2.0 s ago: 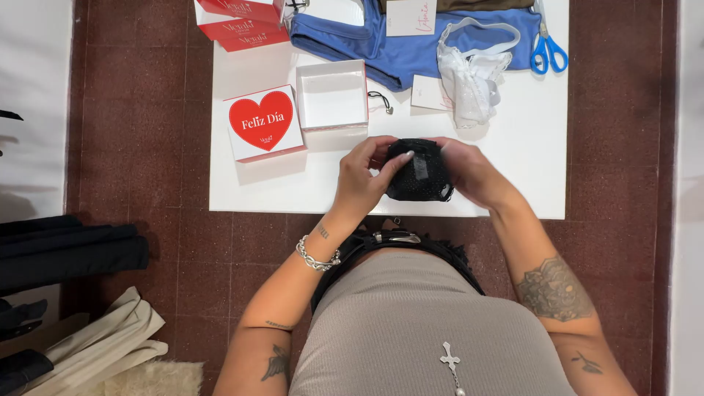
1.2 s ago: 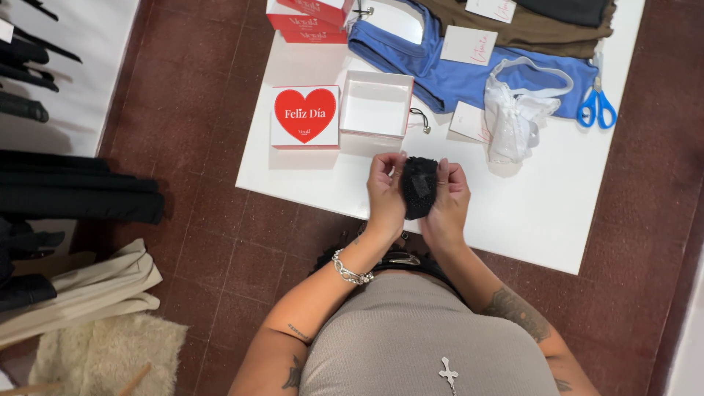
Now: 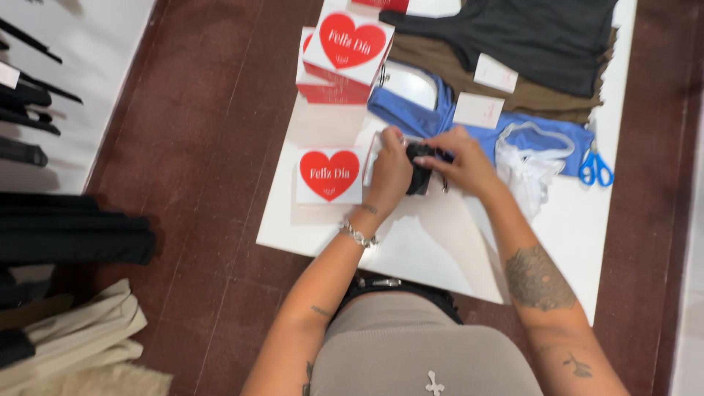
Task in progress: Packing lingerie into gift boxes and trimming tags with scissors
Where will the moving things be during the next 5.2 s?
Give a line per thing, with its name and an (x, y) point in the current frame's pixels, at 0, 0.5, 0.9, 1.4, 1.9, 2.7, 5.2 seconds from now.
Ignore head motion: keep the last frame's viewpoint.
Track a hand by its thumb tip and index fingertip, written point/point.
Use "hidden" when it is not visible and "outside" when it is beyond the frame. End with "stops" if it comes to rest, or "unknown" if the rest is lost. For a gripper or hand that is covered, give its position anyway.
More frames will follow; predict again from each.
black lace underwear: (419, 167) (419, 165) (421, 160) (423, 161) (431, 166) (437, 171) (463, 179)
gift box drawer with cord pull: (398, 163) (398, 163) (408, 161) (411, 159) (422, 164) (429, 166) (453, 178)
left hand: (403, 143)/(401, 139) (406, 157)/(404, 146) (415, 171)/(408, 156) (409, 161)/(410, 140) (426, 155)/(419, 149) (436, 158)/(430, 156) (506, 136)/(512, 57)
right hand: (421, 164)/(422, 143) (423, 162)/(422, 144) (422, 156)/(439, 139) (433, 155)/(444, 140) (415, 193)/(426, 178) (415, 195)/(436, 174) outside

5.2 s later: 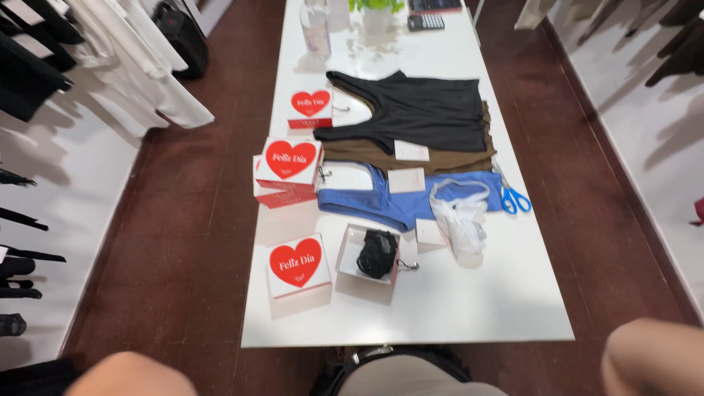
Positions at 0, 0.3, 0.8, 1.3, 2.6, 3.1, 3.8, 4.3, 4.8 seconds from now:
black lace underwear: (376, 253) (376, 253) (380, 253) (382, 250) (395, 268) stops
white lace thong: (461, 218) (461, 218) (461, 218) (458, 213) (519, 263) (511, 256) (549, 253) (539, 272) (491, 279)
gift box drawer with cord pull: (368, 254) (368, 254) (375, 255) (374, 249) (396, 271) stops
left hand: (348, 219)/(336, 173) (355, 263)/(348, 230) (377, 250)/(375, 239) (377, 241)/(370, 229) (461, 249)/(424, 240) (408, 234)/(380, 234) (406, 236)/(403, 234) (408, 257)/(406, 266) (413, 331)/(409, 320)
right hand: (655, 252)/outside (435, 267)/(462, 237) (375, 279)/(384, 248) (446, 227)/(467, 213) (655, 297)/(657, 291) (675, 267)/(680, 270) outside outside (600, 271)/(595, 276)

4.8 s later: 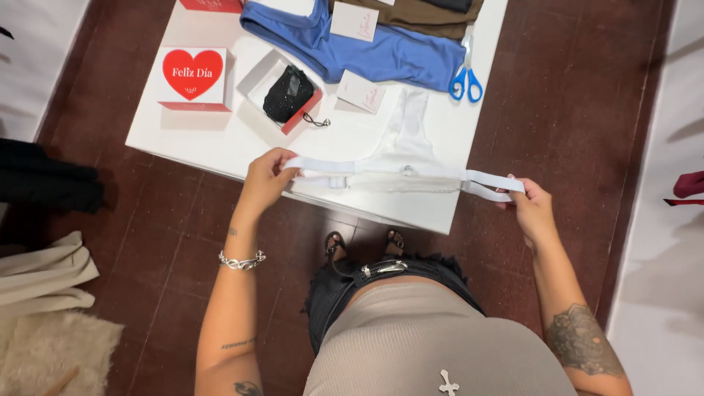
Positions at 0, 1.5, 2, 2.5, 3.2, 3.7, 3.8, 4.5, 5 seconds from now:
white lace thong: (404, 157) (403, 160) (407, 158) (402, 160) (408, 156) (405, 155) (399, 161) (392, 162) (391, 169)
blue-handled scissors: (466, 74) (466, 74) (464, 74) (476, 132) (430, 206) (426, 197) (446, 176) (453, 133) (453, 133)
left hand: (296, 172)/(297, 162) (398, 199)/(395, 190) (417, 181)/(409, 175) (396, 166)/(396, 169) (410, 172)/(407, 174) (386, 161)/(386, 164) (344, 164)/(346, 167) (319, 215)/(295, 199) (289, 198)/(284, 205)
right hand: (512, 181)/(505, 184) (442, 157)/(450, 157) (461, 89)/(480, 77) (476, 151)/(485, 118) (436, 226)/(441, 203) (431, 210)/(437, 190) (442, 194)/(453, 176) (423, 202)/(424, 179) (465, 190)/(461, 180)

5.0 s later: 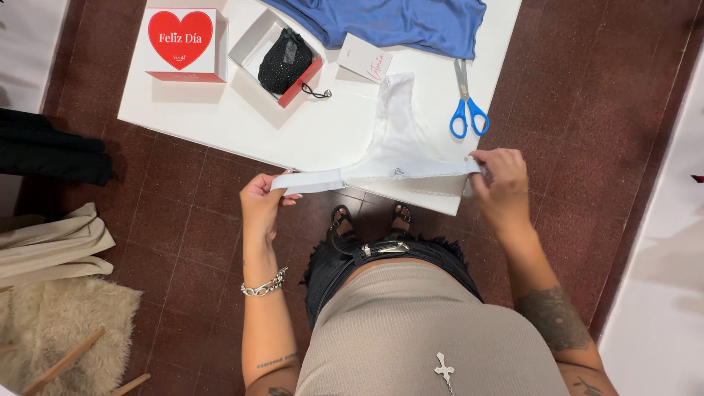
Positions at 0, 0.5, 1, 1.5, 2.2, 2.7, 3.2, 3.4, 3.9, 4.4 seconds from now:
white lace thong: (396, 146) (392, 153) (393, 159) (376, 158) (404, 162) (399, 161) (399, 155) (401, 154) (397, 151) (409, 160)
left hand: (288, 176)/(283, 184) (287, 184)/(274, 180) (292, 193)/(286, 179) (332, 190)/(320, 176) (425, 176)/(420, 160) (395, 189)/(406, 161) (387, 203)/(401, 193) (390, 203)/(397, 191) (393, 206)/(401, 196) (383, 162)/(381, 169)
right hand: (476, 169)/(472, 158) (510, 158)/(507, 158) (486, 176)/(479, 164) (385, 173)/(373, 160) (407, 204)/(408, 170) (419, 182)/(422, 161) (401, 199)/(403, 170) (414, 205)/(398, 172) (398, 120)/(403, 85) (408, 137)/(407, 121)

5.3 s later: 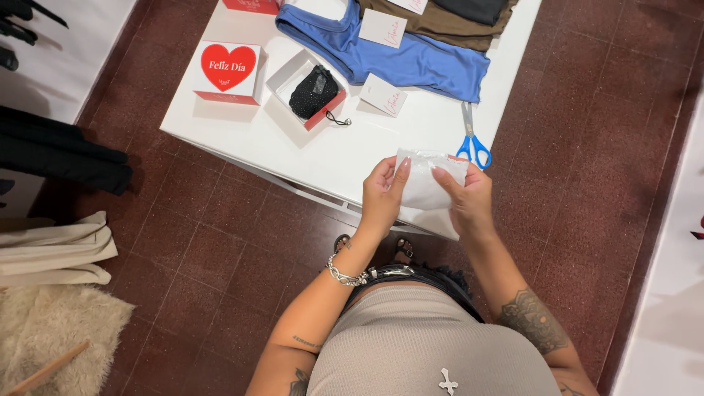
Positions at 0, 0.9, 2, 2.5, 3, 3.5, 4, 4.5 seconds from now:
black lace underwear: (313, 92) (313, 92) (313, 92) (313, 92) (313, 92) (327, 103) (327, 117) (327, 113)
white lace thong: (429, 179) (362, 148) (268, 55) (282, 58) (287, 60) (296, 81) (297, 96) (300, 103)
gift box drawer with cord pull: (306, 89) (306, 89) (306, 89) (306, 89) (306, 89) (315, 98) (314, 111) (315, 112)
left hand: (410, 161)/(413, 158) (347, 133)/(361, 140) (266, 36)/(265, 40) (270, 55)/(271, 43) (288, 87)/(277, 63) (299, 97)/(279, 81) (298, 105)/(284, 97) (299, 114)/(307, 89)
right hand: (433, 167)/(439, 160) (371, 128)/(368, 135) (269, 61)/(258, 33) (297, 71)/(287, 53) (301, 72)/(280, 40) (299, 127)/(305, 123) (306, 113)/(322, 95) (301, 118)/(322, 91)

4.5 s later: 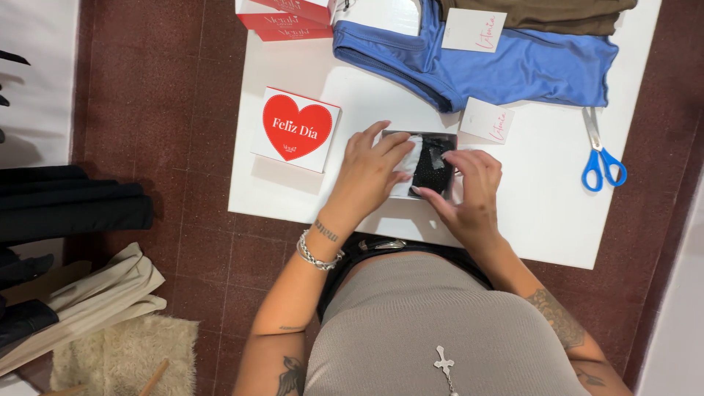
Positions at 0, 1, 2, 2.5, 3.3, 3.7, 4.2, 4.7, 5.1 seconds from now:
black lace underwear: (433, 164) (429, 167) (396, 155) (394, 150) (395, 152) (395, 154) (405, 141) (402, 147) (383, 146)
white lace thong: (405, 163) (392, 167) (361, 159) (365, 155) (371, 152) (370, 152) (374, 144) (370, 146) hidden
gift box drawer with cord pull: (419, 166) (412, 167) (381, 157) (381, 152) (386, 149) (387, 149) (393, 149) (390, 151) (379, 149)
Feliz Día heart box sleeve: (297, 129) (297, 129) (322, 136) (325, 143) (337, 142) stops
left hand: (405, 175)/(412, 146) (315, 192)/(276, 103) (331, 184)/(308, 112) (333, 201)/(309, 115) (345, 194)/(338, 114) stops
right hand: (418, 188)/(446, 156) (405, 219)/(391, 163) (367, 194)/(357, 153) (361, 186)/(359, 142) (364, 183)/(364, 135) (365, 189)/(365, 142) (370, 210)/(364, 174) (377, 201)/(362, 160) (359, 198)/(348, 158)

